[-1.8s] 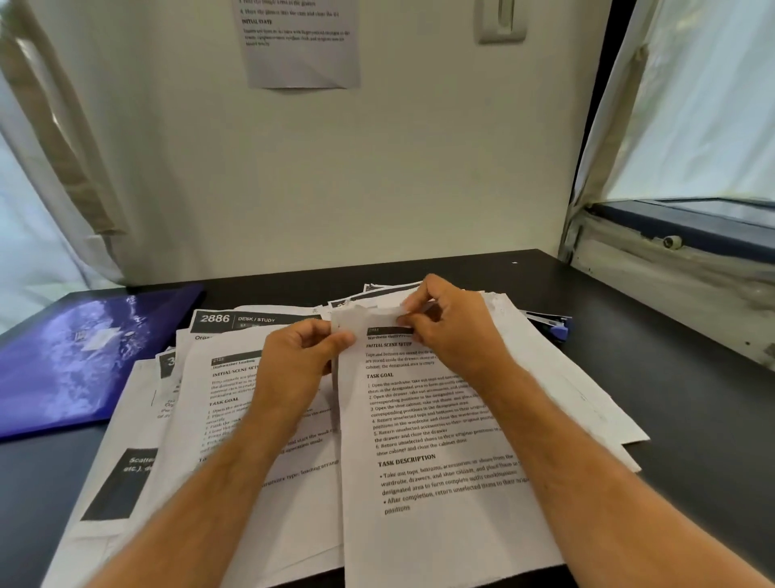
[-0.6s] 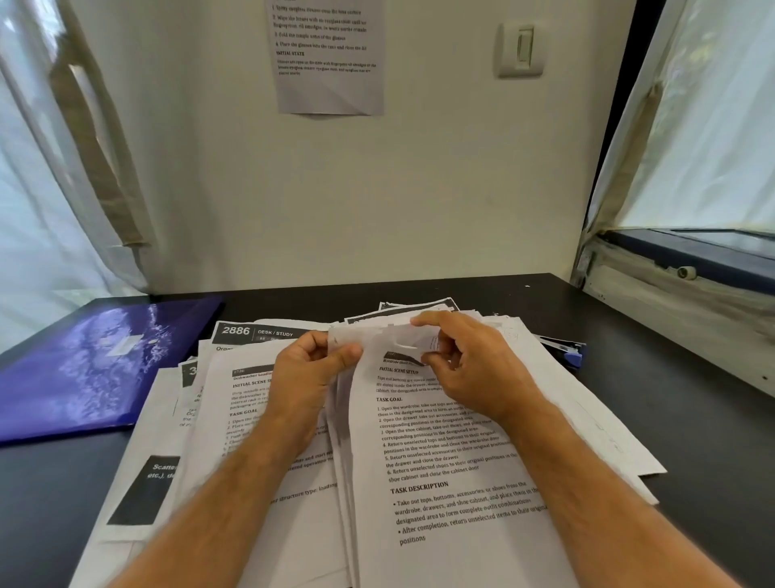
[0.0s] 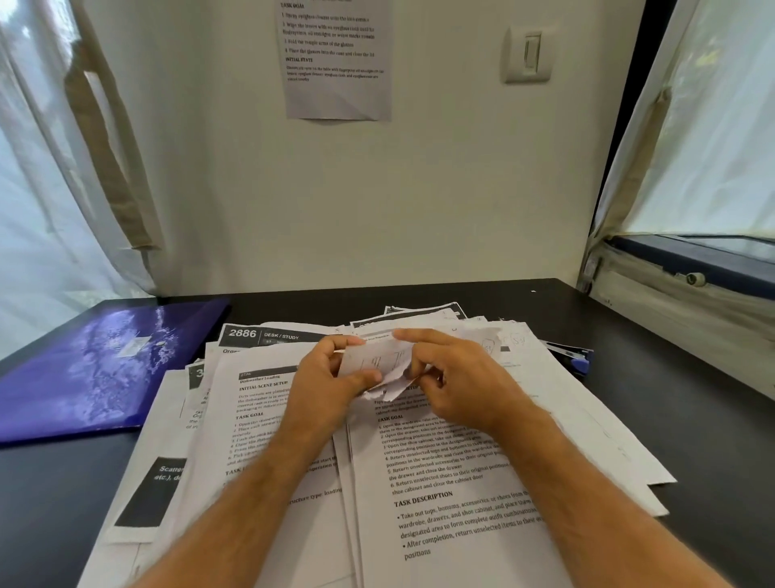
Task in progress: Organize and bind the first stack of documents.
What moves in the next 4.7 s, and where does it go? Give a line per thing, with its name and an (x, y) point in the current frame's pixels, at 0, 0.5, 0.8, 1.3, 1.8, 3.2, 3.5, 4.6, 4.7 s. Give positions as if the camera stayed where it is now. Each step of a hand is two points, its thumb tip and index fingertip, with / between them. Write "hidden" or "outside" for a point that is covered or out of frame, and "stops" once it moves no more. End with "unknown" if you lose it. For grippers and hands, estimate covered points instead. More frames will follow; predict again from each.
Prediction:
stack of printed task documents: (448, 467) (464, 463) (470, 455) (465, 417) (371, 256) (393, 430) (380, 445) (366, 465) (365, 466)
sheet printed with a large table: hidden (358, 395) (365, 393) (346, 377) (453, 432) stops
dishwasher task sheet with required props: (266, 461) (266, 461) (266, 461) (266, 461) (266, 461) (266, 461) (266, 461) (266, 461) (256, 475)
left hand: (377, 372)/(363, 345) (332, 341)/(327, 337) (332, 339)/(324, 334) (294, 313)/(313, 323) (240, 67)/(291, 91) (279, 365)/(249, 337) (283, 371)/(249, 338) (296, 380)/(250, 341) (294, 379)/(258, 343)
right hand: (416, 375)/(414, 383) (442, 363)/(430, 365) (461, 354)/(447, 354) (450, 296)/(440, 299) (325, 93)/(332, 64) (372, 297)/(373, 305) (363, 336)/(365, 337) (337, 383)/(339, 366) (338, 382)/(339, 364)

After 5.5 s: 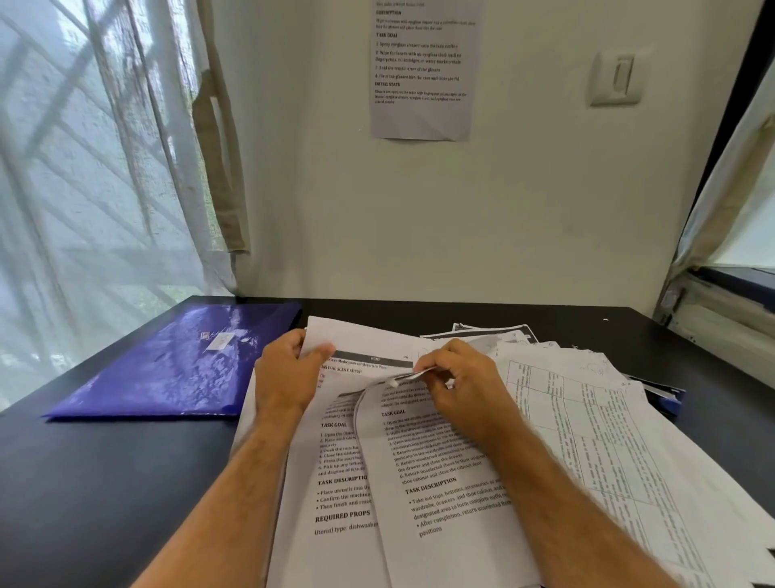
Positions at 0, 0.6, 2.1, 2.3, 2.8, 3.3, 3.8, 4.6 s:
stack of printed task documents: (448, 479) (444, 477) (447, 405) (430, 312) (461, 149) (571, 431) (670, 532) (621, 535)
sheet printed with a large table: (593, 461) (593, 461) (593, 461) (593, 461) (593, 461) (562, 465) (544, 467) (493, 481)
dishwasher task sheet with required props: (339, 449) (335, 473) (376, 442) stops
task sheet with dark header bar: hidden hidden (316, 312) (313, 268) hidden hidden hidden hidden
left hand: (328, 342)/(319, 331) (371, 364)/(372, 386) (290, 240)/(289, 238) (303, 149)/(295, 146) outside (492, 308)/(490, 300) (533, 393)/(493, 357) (479, 377)/(470, 333)
right hand: (421, 369)/(411, 365) (428, 388)/(422, 380) (444, 298)/(439, 268) (421, 193)/(418, 162) outside (538, 285)/(543, 297) (629, 389)/(621, 395) (557, 393)/(561, 401)

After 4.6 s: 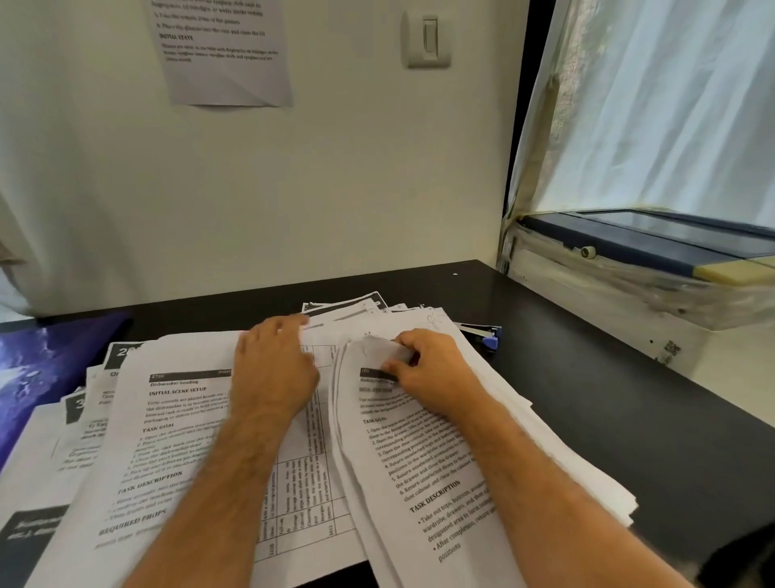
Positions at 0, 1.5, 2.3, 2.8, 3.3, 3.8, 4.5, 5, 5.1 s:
stack of printed task documents: (442, 473) (439, 452) (439, 433) (446, 260) (380, 104) (351, 405) (338, 460) (327, 464) (325, 464)
sheet printed with a large table: (303, 467) (316, 440) stops
table sheet with circled number: hidden (423, 306) (388, 274) (313, 245) (214, 75) hidden hidden hidden hidden
left hand: (314, 357)/(302, 314) (396, 316)/(400, 312) (386, 244)/(379, 246) (365, 115)/(374, 115) outside (232, 273)/(247, 272) (226, 341)/(251, 340) (223, 340)/(244, 341) (224, 339)/(244, 337)
right hand: (385, 357)/(390, 364) (404, 349)/(404, 346) (407, 320)/(405, 315) (414, 130)/(414, 126) outside (307, 265)/(300, 242) (306, 365)/(307, 359) (305, 360)/(314, 362) (303, 359)/(311, 360)

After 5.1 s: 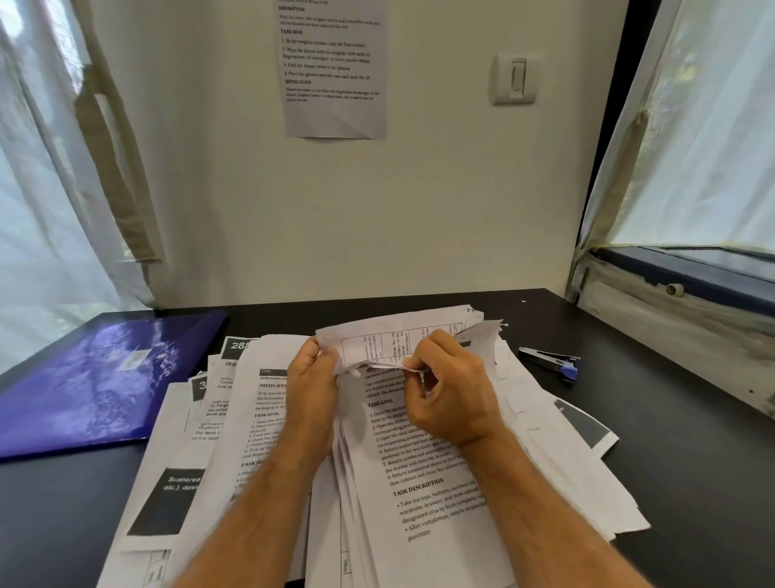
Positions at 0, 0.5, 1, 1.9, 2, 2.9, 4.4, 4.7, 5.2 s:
stack of printed task documents: (418, 467) (436, 461) (457, 466) (466, 450) (464, 449) (466, 208) (341, 366) (331, 273) (338, 326)
task sheet with dark header bar: hidden hidden hidden (465, 327) (456, 320) (366, 184) hidden hidden hidden
left hand: (333, 342)/(349, 342) (354, 341)/(399, 365) (392, 362)/(408, 384) (458, 298)/(461, 297) (446, 287)/(453, 283) (402, 127)/(327, 90) (293, 339)/(294, 319) (283, 252)/(277, 232) (288, 313)/(283, 298)
right hand: (402, 367)/(409, 368) (426, 344)/(426, 342) (467, 348)/(466, 348) (466, 370)/(464, 360) (465, 364)/(463, 355) (479, 99)/(480, 96) (378, 321)/(378, 304) (376, 279)/(378, 257) (379, 315)/(384, 293)

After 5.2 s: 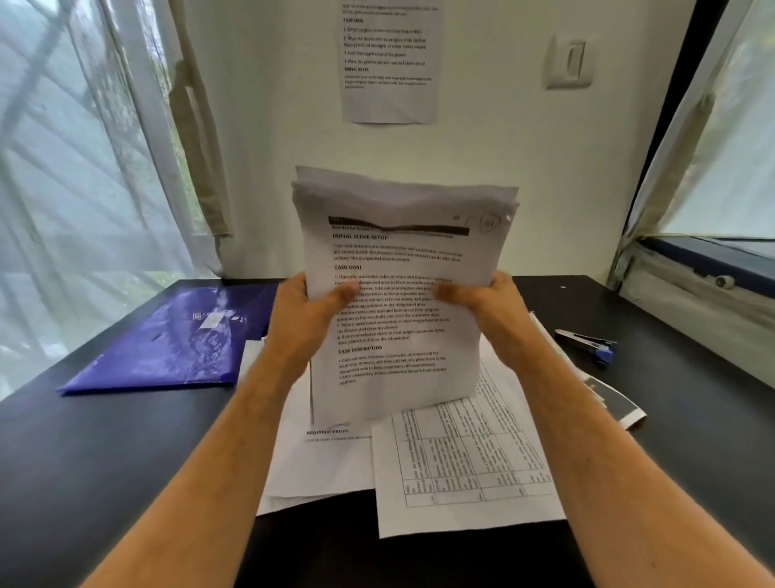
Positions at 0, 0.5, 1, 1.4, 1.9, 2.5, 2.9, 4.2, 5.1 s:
stack of printed task documents: (397, 297) (394, 284) (400, 288) (440, 385) (440, 413) (446, 441) (444, 441) (445, 428) (438, 430)
dishwasher task sheet with required props: (327, 436) (327, 436) (327, 436) (327, 436) (327, 436) (342, 401) (350, 392) (342, 388) (339, 380)
left hand: (357, 284)/(352, 271) (352, 306)/(346, 288) (358, 300)/(364, 287) (375, 319)/(379, 313) (384, 337)/(390, 329) (358, 349)/(319, 317) (322, 310)/(320, 324) (412, 356)/(419, 354) (326, 310)/(323, 311)
right hand: (433, 289)/(438, 271) (424, 317)/(427, 299) (428, 309)/(433, 294) (475, 376)/(466, 355) (421, 318)/(414, 267) (423, 361)/(422, 358) (419, 357)/(415, 354) (420, 363)/(415, 325) (412, 349)/(412, 347)

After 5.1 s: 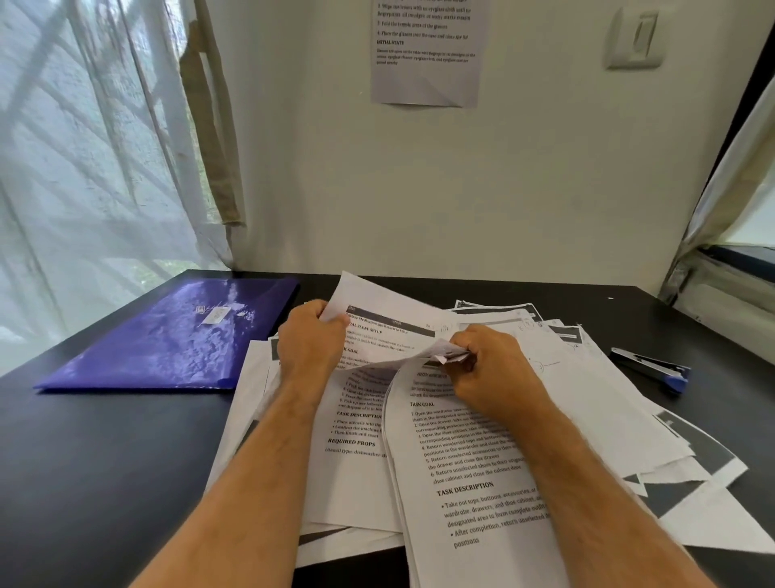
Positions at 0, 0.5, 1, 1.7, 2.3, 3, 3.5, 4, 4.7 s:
stack of printed task documents: (472, 467) (474, 458) (473, 447) (470, 412) (466, 103) (491, 444) (484, 457) (497, 462) (524, 457)
dishwasher task sheet with required props: (357, 406) (361, 413) (369, 391) (369, 391) (369, 391) (369, 391) (369, 391) (369, 391) (365, 401)
task sheet with dark header bar: hidden hidden (373, 312) (344, 292) hidden hidden hidden hidden hidden
left hand: (343, 311)/(338, 312) (374, 306)/(365, 303) (325, 272)/(324, 278) (298, 228)/(303, 237) outside (394, 313)/(422, 327) (421, 319)/(447, 325) (429, 360)/(432, 339) (419, 356)/(389, 318)
right hand: (442, 363)/(442, 361) (442, 356)/(434, 325) (452, 348)/(447, 322) (467, 293)/(461, 292) outside (458, 326)/(458, 286) (453, 347)/(462, 308) (500, 368)/(495, 363) (541, 320)/(538, 325)

